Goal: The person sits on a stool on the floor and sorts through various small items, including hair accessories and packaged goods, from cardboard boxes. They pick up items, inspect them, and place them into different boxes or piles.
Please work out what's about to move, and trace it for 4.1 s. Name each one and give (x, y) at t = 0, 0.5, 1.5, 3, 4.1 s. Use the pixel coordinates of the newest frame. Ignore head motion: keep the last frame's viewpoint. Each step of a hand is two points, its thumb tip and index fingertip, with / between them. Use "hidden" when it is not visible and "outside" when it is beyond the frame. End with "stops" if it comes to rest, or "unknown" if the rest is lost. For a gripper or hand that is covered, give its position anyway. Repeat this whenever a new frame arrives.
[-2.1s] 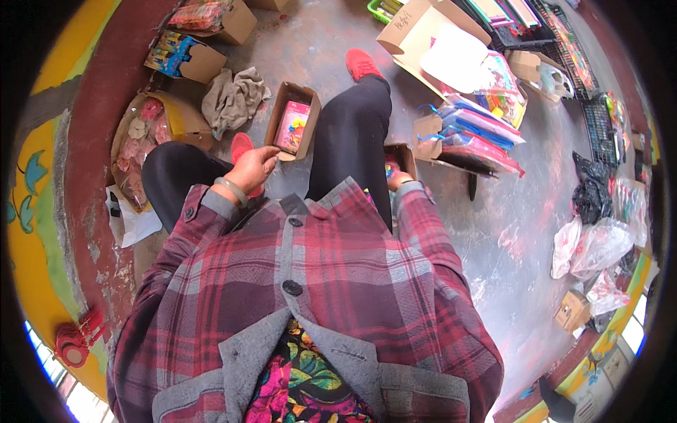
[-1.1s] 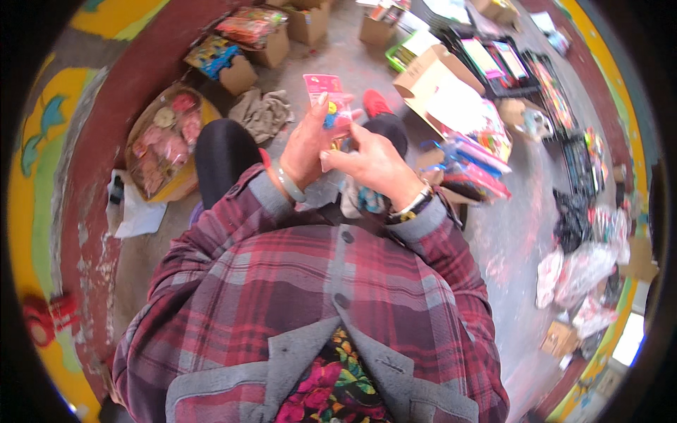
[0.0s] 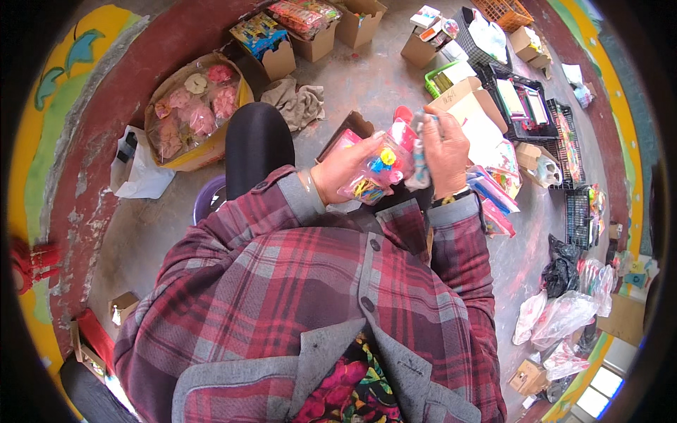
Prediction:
white cloth with blue stripes: (419, 157) (454, 162) (358, 178) (427, 143) (496, 221)
pink carded pack of colorful hair accessories: (379, 169) (367, 170) (378, 148) (352, 143) (351, 149)
left hand: (376, 132)/(405, 149) (365, 143)/(384, 151) (357, 140)/(380, 144) (347, 150)/(346, 143) (349, 145)/(344, 139)
right hand: (427, 122)/(430, 110) (477, 159)/(467, 144) (380, 208)/(365, 192) (452, 138)/(448, 126) (515, 225)/(514, 204)

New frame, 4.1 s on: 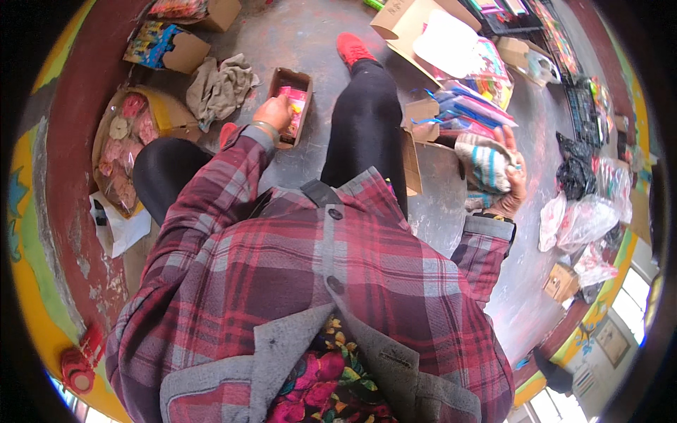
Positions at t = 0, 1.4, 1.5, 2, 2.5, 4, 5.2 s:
white cloth with blue stripes: (487, 164) (390, 177) (396, 177) (386, 201) (349, 116) (448, 93) (442, 137)
clear packet of orange hair ties: hidden (389, 147) (394, 147) (370, 107) (286, 106) (260, 110) (294, 85)
left hand: (290, 105)/(283, 100) (281, 142)/(280, 133) (281, 141)/(280, 133) (356, 94)/(384, 78) (267, 93)/(292, 91) (260, 105)/(264, 102) (298, 100)/(300, 85)
right hand: (512, 169)/(508, 136) (387, 154)/(396, 159) (390, 155)/(399, 161) (384, 132)/(362, 149) (377, 80)/(368, 42) (486, 80)/(470, 69) (465, 119)/(456, 117)

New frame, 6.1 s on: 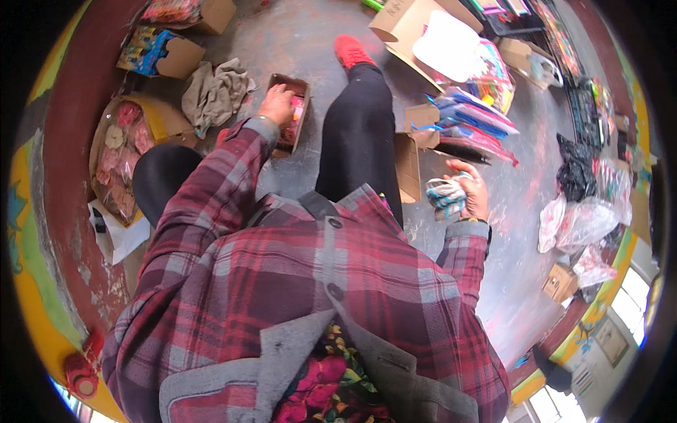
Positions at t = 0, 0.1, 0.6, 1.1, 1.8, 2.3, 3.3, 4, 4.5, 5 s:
white cloth with blue stripes: (446, 197) (436, 204) hidden hidden (426, 220) (366, 182) (331, 131) (369, 119) (355, 126) (350, 128)
clear packet of yellow and pink hair bands: hidden hidden hidden hidden (430, 166) (269, 155) (252, 172) (280, 121) (289, 128) (289, 131)
left hand: (289, 104)/(291, 93) (290, 104)/(290, 95) (278, 144)/(280, 133) (278, 151)/(283, 141) (324, 119)/(347, 118) (254, 132)/(287, 110) (209, 141)/(267, 113) (289, 128)/(289, 120) (287, 144)/(286, 136) (281, 139)/(280, 135)
right hand: (459, 179)/(458, 166) (446, 184)/(441, 173) (378, 167)/(385, 166) (387, 164)/(391, 164) (450, 174)/(434, 161) (378, 108)/(365, 104) (333, 87)/(331, 75) (409, 94)/(384, 76) (395, 93)/(367, 79) (384, 95)/(361, 82)

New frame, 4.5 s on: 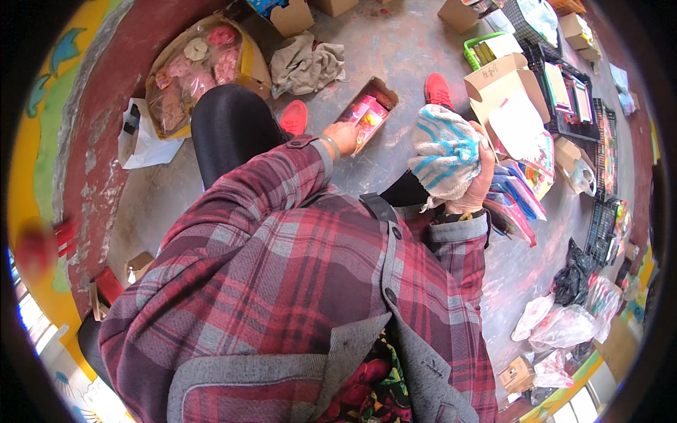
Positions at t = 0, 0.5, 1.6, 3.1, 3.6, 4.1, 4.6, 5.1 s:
white cloth with blue stripes: (444, 153) (440, 152) (509, 241) (452, 247) (426, 227) (424, 118) (402, 137) (465, 112)
clear packet of red hair accessories: hidden hidden hidden (469, 214) (444, 159) (411, 164) (382, 169) (330, 99)
left hand: (354, 142)/(355, 135) (348, 136)/(349, 131) (355, 124)/(354, 120) (373, 117)/(376, 116) (452, 131)/(475, 132) (402, 110)/(426, 114) (404, 141)/(425, 138) (328, 81)/(337, 74)
right hand: (487, 143)/(469, 122) (479, 140)/(463, 122) (524, 260)/(524, 250) (467, 218)/(458, 218) (455, 169)/(431, 167) (393, 176)/(395, 152) (411, 128)/(414, 117) (510, 124)/(490, 105)

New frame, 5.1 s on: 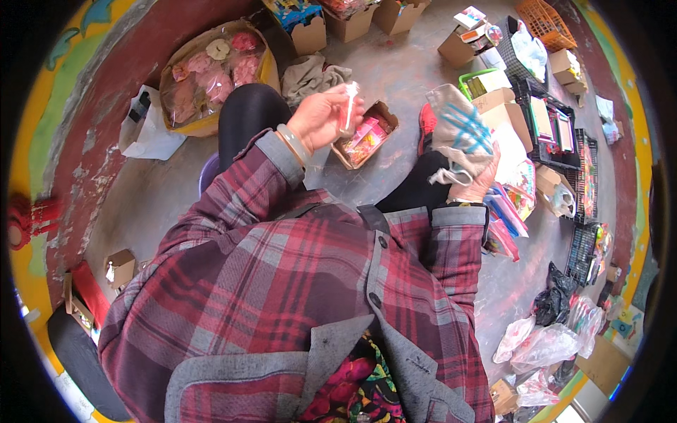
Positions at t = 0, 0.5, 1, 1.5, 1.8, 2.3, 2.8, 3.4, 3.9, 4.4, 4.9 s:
white cloth with blue stripes: (460, 132) (455, 152) (454, 146) (458, 154) (462, 162) (465, 263) hidden hidden hidden (423, 251) (468, 228)
clear packet of red hair accessories: (348, 110) (375, 126) (369, 127) (369, 125) (374, 133) stops
clear packet of multicolored rubber bands: hidden hidden hidden hidden hidden hidden hidden hidden hidden (442, 224) (529, 210)
left hand: (349, 94)/(357, 89) (376, 136)/(375, 125) (373, 146)/(377, 145) (381, 141)/(385, 136) (443, 137)/(449, 136) (385, 128)/(390, 132) (372, 144)/(374, 146) (363, 145)/(365, 148) (358, 147)/(359, 149) (383, 144)/(383, 144) (445, 157)/(458, 168)
right hand: (498, 142)/(481, 127) (493, 149)/(478, 135) (492, 143)/(475, 130) (495, 151)/(478, 134) (500, 162)/(489, 144) (473, 253)/(472, 246) (399, 222)/(403, 225) (397, 220)/(402, 222) (399, 219)/(402, 221) (431, 232)/(425, 233) (519, 218)/(508, 212)

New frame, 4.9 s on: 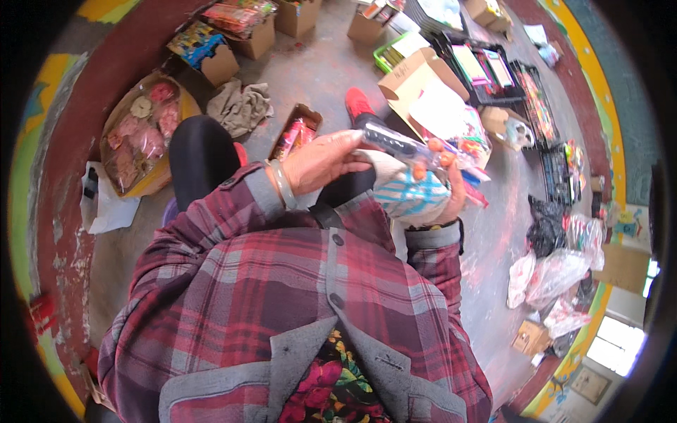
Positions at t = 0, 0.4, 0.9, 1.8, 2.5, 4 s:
white cloth with blue stripes: (407, 192) (346, 162) (343, 173) (295, 149) (369, 164) (305, 125)
clear packet of multicolored rubber bands: (465, 151) (397, 103) (314, 114) hidden (269, 124) hidden
clear packet of dark hair ties: (391, 143) (317, 118) (277, 140) (272, 140) (252, 136) (293, 170)
left hand: (356, 133)/(377, 139) (299, 116)/(322, 110) (285, 101)/(294, 110) (295, 139)/(298, 132) (264, 120)/(261, 117) (303, 124)/(322, 122)
right hand: (459, 163)/(444, 162) (378, 116)/(359, 115) (341, 120)/(340, 97) (297, 114)/(296, 104) (398, 132)/(381, 130) (302, 155)/(291, 140)

